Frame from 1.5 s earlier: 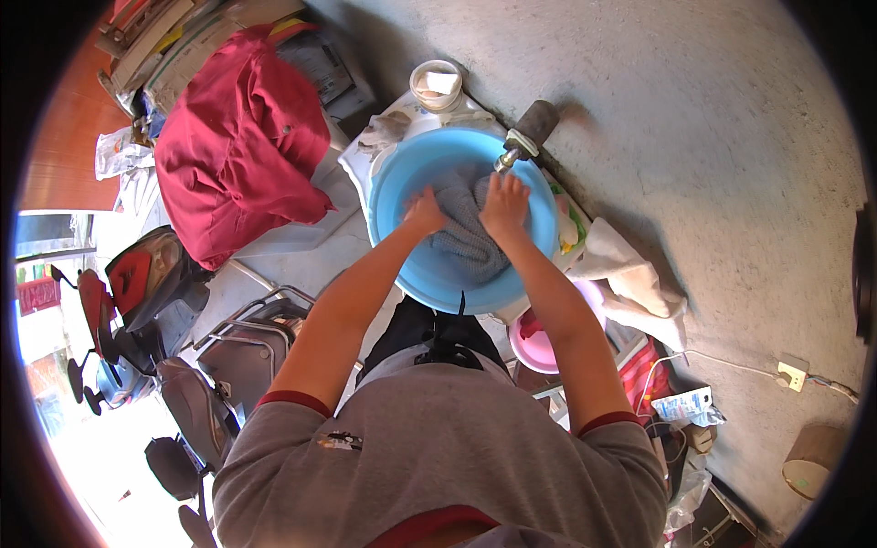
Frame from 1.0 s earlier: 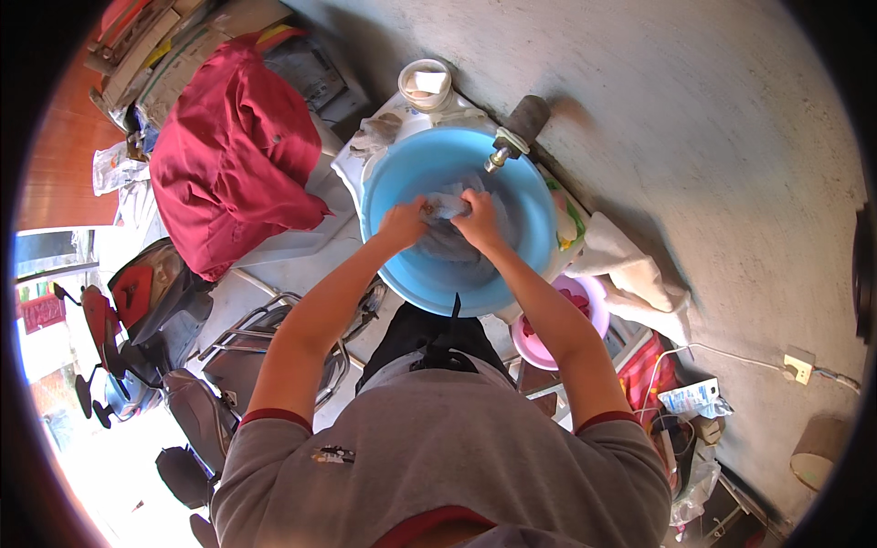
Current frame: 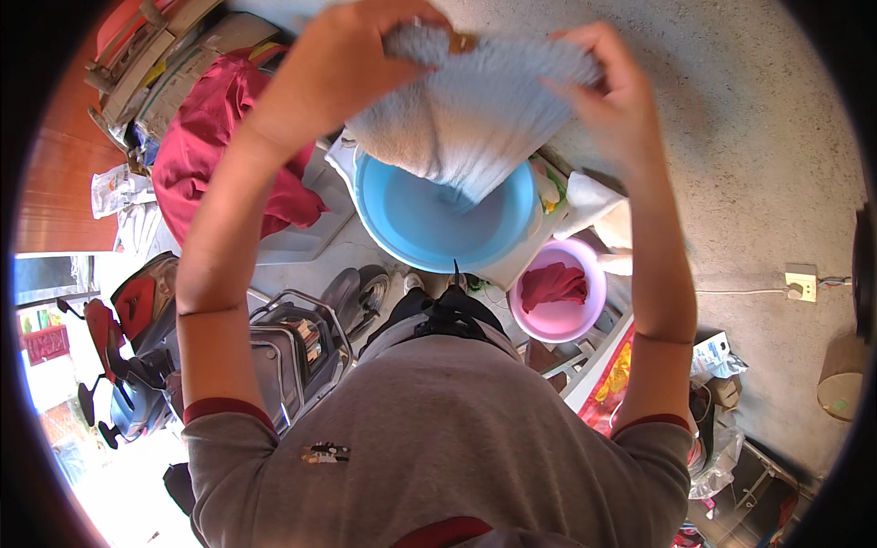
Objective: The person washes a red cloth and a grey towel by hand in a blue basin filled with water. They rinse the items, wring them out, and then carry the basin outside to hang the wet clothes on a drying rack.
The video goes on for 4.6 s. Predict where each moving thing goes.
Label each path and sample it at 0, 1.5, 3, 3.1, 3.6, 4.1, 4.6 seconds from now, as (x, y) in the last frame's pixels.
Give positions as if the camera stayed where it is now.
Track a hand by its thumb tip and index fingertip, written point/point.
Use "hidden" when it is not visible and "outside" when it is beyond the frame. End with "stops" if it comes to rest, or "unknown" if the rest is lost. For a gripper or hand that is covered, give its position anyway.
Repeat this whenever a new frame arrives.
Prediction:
grey knitted cloth: (466, 110) (452, 174) (438, 178) (432, 182) (427, 189) (442, 181) (438, 177)
left hand: (409, 67)/(428, 33) (456, 198)/(449, 164) (423, 165)/(454, 185) (422, 164)/(460, 182) (428, 169)/(456, 162) (416, 166)/(438, 152) (423, 164)/(454, 152)
right hand: (546, 81)/(556, 57) (451, 189)/(463, 174) (449, 184)/(448, 157) (443, 188)/(441, 160) (421, 221)/(423, 186) (455, 191)/(458, 160) (437, 204)/(435, 177)

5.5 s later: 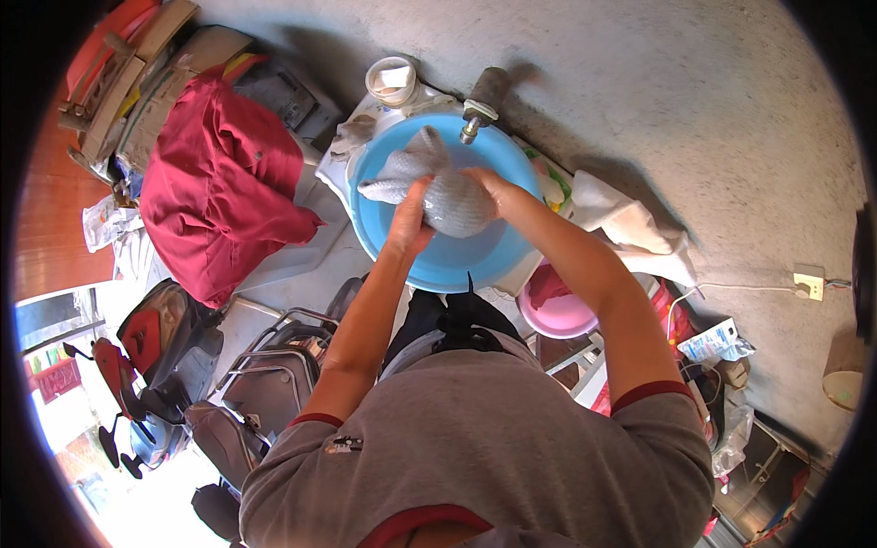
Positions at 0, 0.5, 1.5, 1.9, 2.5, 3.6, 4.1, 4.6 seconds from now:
grey knitted cloth: (436, 188) (433, 198) (476, 219) (482, 232) (487, 247) (441, 245) (435, 251) (454, 251)
left hand: (427, 177)/(441, 173) (455, 206)/(453, 187) (445, 201)/(478, 199) (465, 201)/(489, 211) (479, 212)/(488, 221) (436, 197)/(484, 228) (470, 214)/(474, 239) (479, 209)/(480, 219)
right hand: (453, 169)/(446, 189) (444, 206)/(440, 219) (476, 162)/(452, 169) (453, 175)/(445, 184) (439, 193)/(457, 181) (476, 165)/(467, 173) (440, 185)/(442, 190) (433, 185)/(439, 184)

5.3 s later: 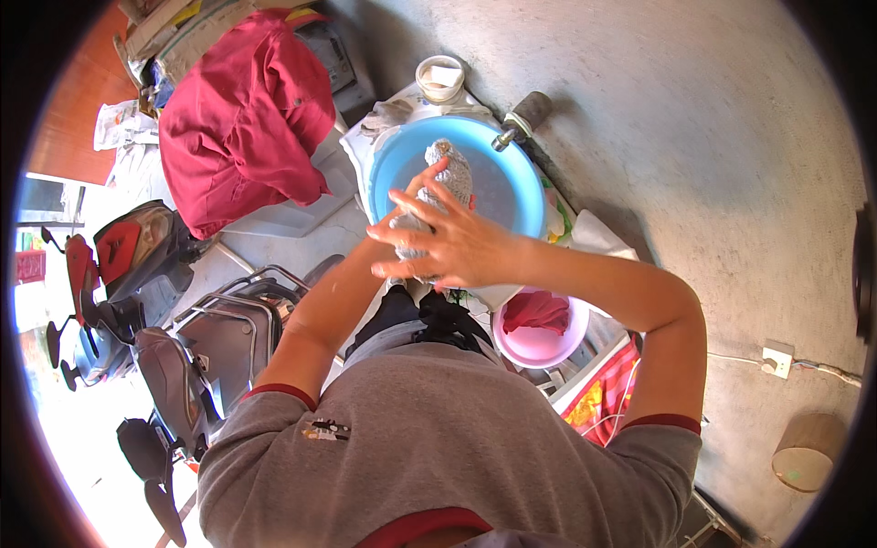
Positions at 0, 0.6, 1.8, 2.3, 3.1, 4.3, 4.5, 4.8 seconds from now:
grey knitted cloth: (437, 195) (446, 198) (470, 215) (443, 232) (556, 254) (520, 334) stops
blue plastic basin: (458, 200) (458, 200) (458, 200) (458, 200) (458, 200) (455, 203) (458, 202) (443, 218)
left hand: (433, 173)/(452, 174) (435, 170)/(470, 171) (485, 242)/(502, 238) (473, 265)/(474, 261) (593, 214)/(573, 165) (385, 156)/(375, 154) (394, 157)/(388, 152) (373, 194)/(365, 193)
right hand: (433, 293)/(390, 260) (413, 250)/(436, 244) (444, 210)/(439, 209) (421, 202)/(418, 199) (549, 297)/(565, 230) (529, 232)/(542, 229) (530, 238)/(543, 230) (541, 231)/(556, 220)

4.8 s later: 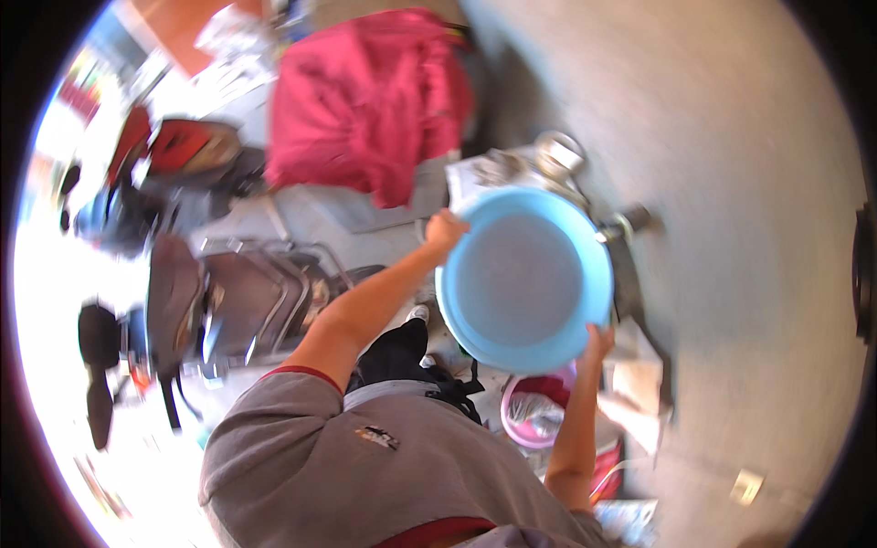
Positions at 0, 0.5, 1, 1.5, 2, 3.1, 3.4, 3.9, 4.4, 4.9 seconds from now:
blue plastic basin: (525, 279) (424, 347) (294, 431) (235, 493) (192, 522) outside outside outside (128, 518) (96, 450)
left hand: (469, 230)/(460, 225) (351, 336)/(345, 331) (262, 457)/(265, 450) (239, 525)/(243, 519) outside/(226, 545) outside outside outside (144, 541)/(145, 537) (95, 447)/(95, 448)
right hand: (589, 326)/(602, 321) (533, 310)/(546, 284) (338, 352)/(336, 325) (215, 424)/(210, 415) (166, 470)/(163, 465) (168, 544)/(166, 542) outside outside (127, 500)/(129, 499) (95, 433)/(94, 431)

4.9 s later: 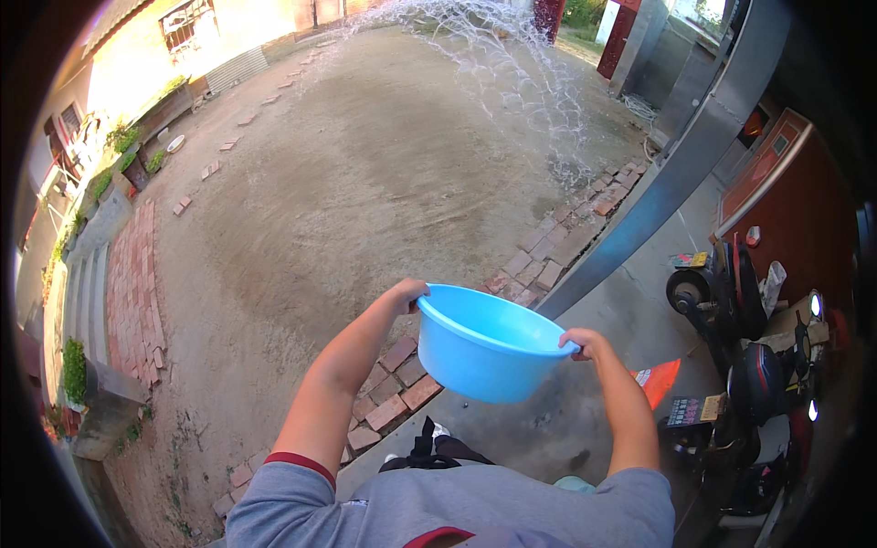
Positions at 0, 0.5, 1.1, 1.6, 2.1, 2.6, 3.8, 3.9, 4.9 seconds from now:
blue plastic basin: (491, 341) (529, 432) (536, 504) (602, 491) (660, 501) outside hidden hidden (810, 435)
left hand: (429, 292)/(427, 292) (497, 367)/(499, 361) (519, 431)/(518, 417) (576, 463)/(574, 452) (639, 487)/(635, 485) (686, 547)/(679, 543) (775, 522)/(772, 521) (777, 518)/(775, 518) (805, 441)/(799, 442)
right hand: (561, 344)/(562, 341) (578, 484)/(584, 477) (560, 546)/(571, 542) outside outside outside outside outside unknown

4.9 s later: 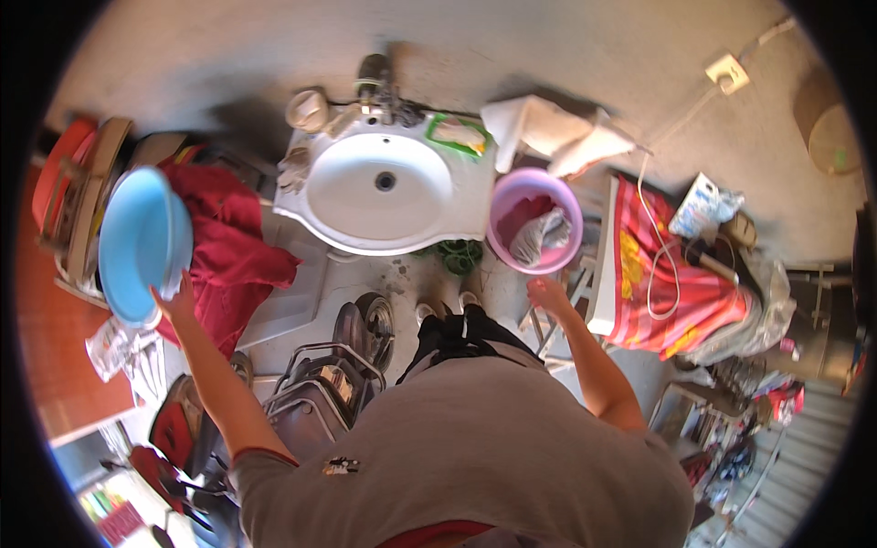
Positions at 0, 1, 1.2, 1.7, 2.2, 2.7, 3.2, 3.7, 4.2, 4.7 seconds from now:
grey knitted cloth: (540, 236) (572, 232) (552, 227) (383, 313) (407, 358) (406, 396) (488, 543) outside outside outside
small red cloth: (521, 216) (521, 216) (521, 216) (522, 226) (544, 218) (407, 312) outside outside outside outside
left hand: (160, 280)/(175, 271) (491, 253)/(504, 271) (511, 213)/(541, 232) (343, 319)/(366, 303) (366, 375)/(373, 354) (387, 412)/(396, 363) outside/(445, 540) outside outside outside
right hand: (533, 285)/(530, 289) (583, 245)/(579, 233) (566, 284)/(560, 246) (492, 224)/(517, 238) (560, 213)/(535, 211) (497, 333)/(454, 333) (472, 545)/(443, 546) outside outside outside

